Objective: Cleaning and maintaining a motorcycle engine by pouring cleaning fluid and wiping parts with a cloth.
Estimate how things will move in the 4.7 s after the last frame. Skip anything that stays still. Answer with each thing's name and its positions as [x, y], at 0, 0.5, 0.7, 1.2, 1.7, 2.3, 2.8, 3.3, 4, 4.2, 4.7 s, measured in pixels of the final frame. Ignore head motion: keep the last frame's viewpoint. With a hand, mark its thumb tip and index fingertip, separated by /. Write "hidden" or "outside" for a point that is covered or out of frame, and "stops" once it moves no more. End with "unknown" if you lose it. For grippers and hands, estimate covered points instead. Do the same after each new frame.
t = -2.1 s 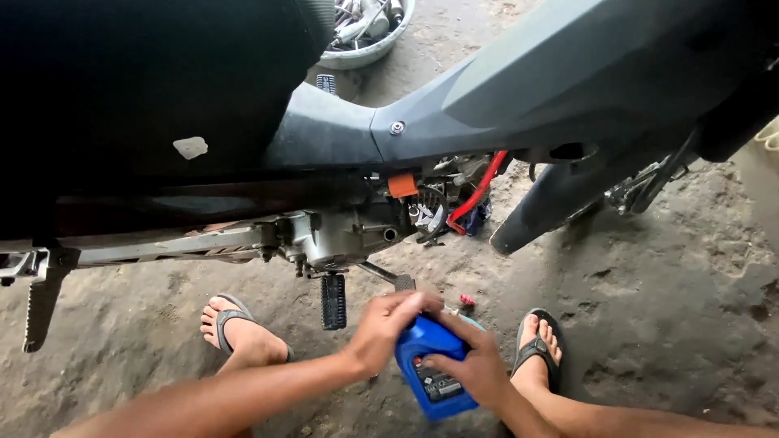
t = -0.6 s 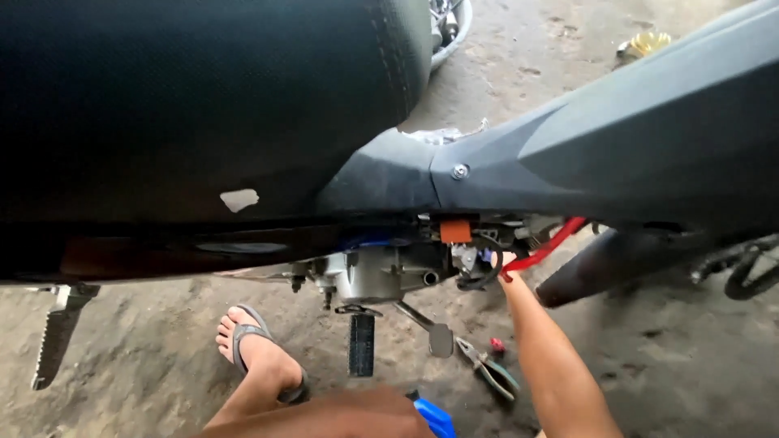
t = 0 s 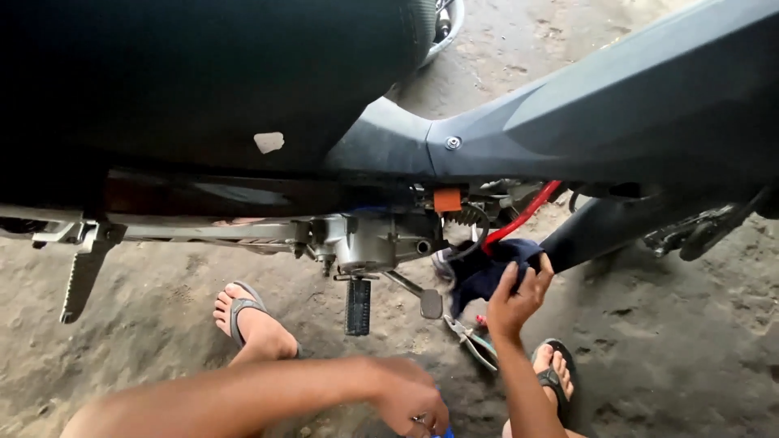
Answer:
navy cloth with white stripes: [487, 270] [436, 327] [449, 303] [466, 279] [463, 274] [514, 313] [562, 335] stops
small red oil filler cap: [481, 321] [481, 321] [481, 321] [481, 321] [481, 321] [481, 321] [481, 321] [492, 301] [413, 254] [409, 255] hidden
left hand: [424, 433]/[438, 437] outside outside [419, 437]/[432, 437] outside [415, 434]/[431, 431] [416, 426]/[429, 420] [412, 424]/[423, 422] [405, 434]/[416, 430] stops
right hand: [510, 268]/[514, 267] [451, 281]/[462, 269] [483, 272]/[492, 265] [436, 271]/[431, 256] [431, 272]/[428, 257] [547, 290]/[546, 276] [503, 309]/[516, 300] [485, 309]/[493, 300] [427, 260]/[418, 243] [435, 260]/[423, 249] [419, 254]/[436, 248]

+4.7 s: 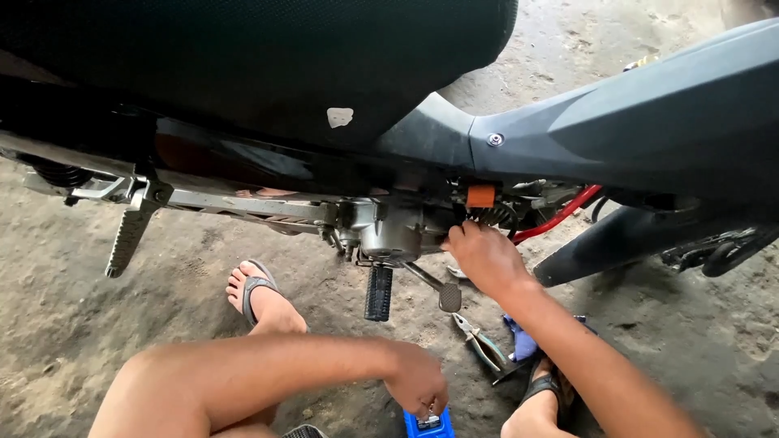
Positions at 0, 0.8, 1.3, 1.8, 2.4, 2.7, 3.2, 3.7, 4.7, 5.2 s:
teal-handled pliers: [480, 342] [480, 342] [480, 342] [480, 342] [480, 342] [480, 342] [480, 342] [480, 342] [474, 315] [476, 276]
right hand: [447, 245]/[465, 240] [449, 253]/[461, 240] [438, 247]/[466, 246] [440, 243]/[466, 237] [444, 235]/[469, 246] [441, 235]/[465, 249] [453, 245]/[467, 246] [452, 242]/[467, 247] [482, 342]/[479, 325] [476, 309]/[463, 285]

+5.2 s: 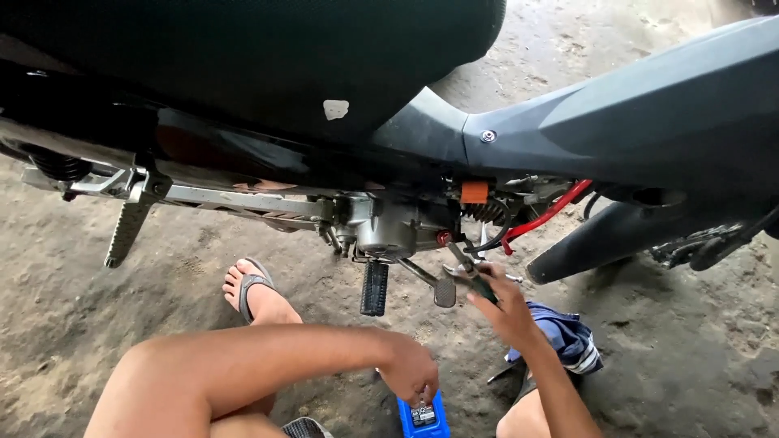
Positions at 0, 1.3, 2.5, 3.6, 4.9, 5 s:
teal-handled pliers: [471, 270] [467, 253] [464, 254] [466, 250] [460, 259] [460, 260]
right hand: [471, 302]/[458, 279] [473, 295]/[480, 264] [475, 287]/[477, 264] [489, 272]/[487, 260] [475, 285]/[473, 265] [462, 288]/[475, 265]

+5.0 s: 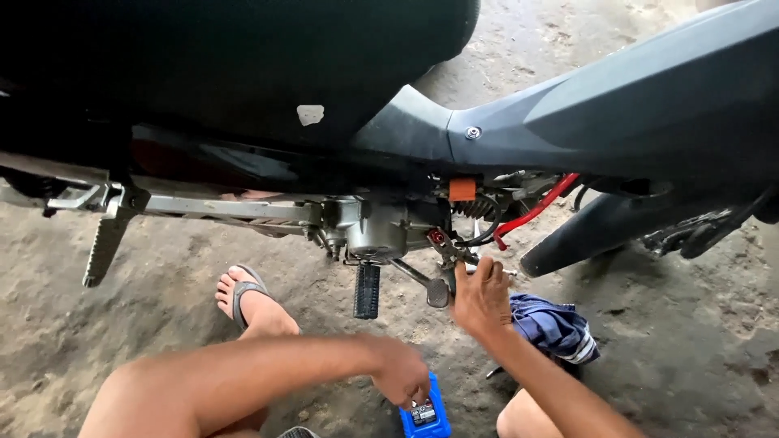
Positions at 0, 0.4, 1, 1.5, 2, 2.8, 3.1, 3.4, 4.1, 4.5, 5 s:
teal-handled pliers: [452, 258] [456, 248] [449, 255] [449, 255] [457, 247] [457, 248] [466, 312] [469, 339] stops
red rubber hose: [540, 207] [540, 207] [540, 207] [540, 207] [540, 207] [540, 207] [540, 207] [540, 207] [541, 247] [534, 245] [528, 238]
right hand: [455, 286]/[468, 262] [464, 275]/[465, 245] [444, 278]/[465, 255] [440, 285]/[467, 272] [467, 267]/[475, 242] [461, 273]/[468, 248] [465, 324]/[472, 309] [504, 259]/[515, 241] [452, 258]/[455, 244] [446, 245]/[446, 233] [445, 246]/[450, 237]

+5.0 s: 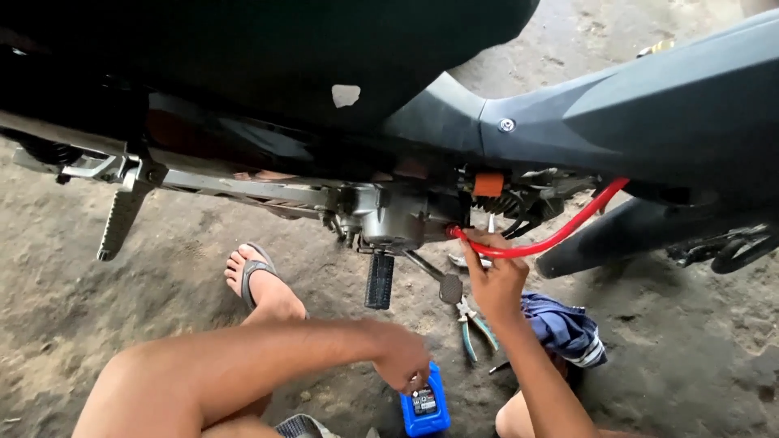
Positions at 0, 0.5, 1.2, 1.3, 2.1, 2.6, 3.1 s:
navy cloth with white stripes: [562, 328] [562, 328] [461, 298] [443, 292] [447, 276] [485, 298] [470, 368]
left hand: [408, 383]/[409, 387] [439, 292]/[429, 290] [425, 238]/[432, 228] [417, 257]/[424, 245] [424, 307]/[436, 304] [461, 356]/[481, 302] [473, 382]/[483, 376]
right hand: [464, 241]/[470, 232] [503, 290]/[505, 284] [501, 284]/[495, 280] [483, 265]/[478, 263] [444, 246]/[454, 235] [514, 307]/[512, 284] [498, 358]/[499, 342]

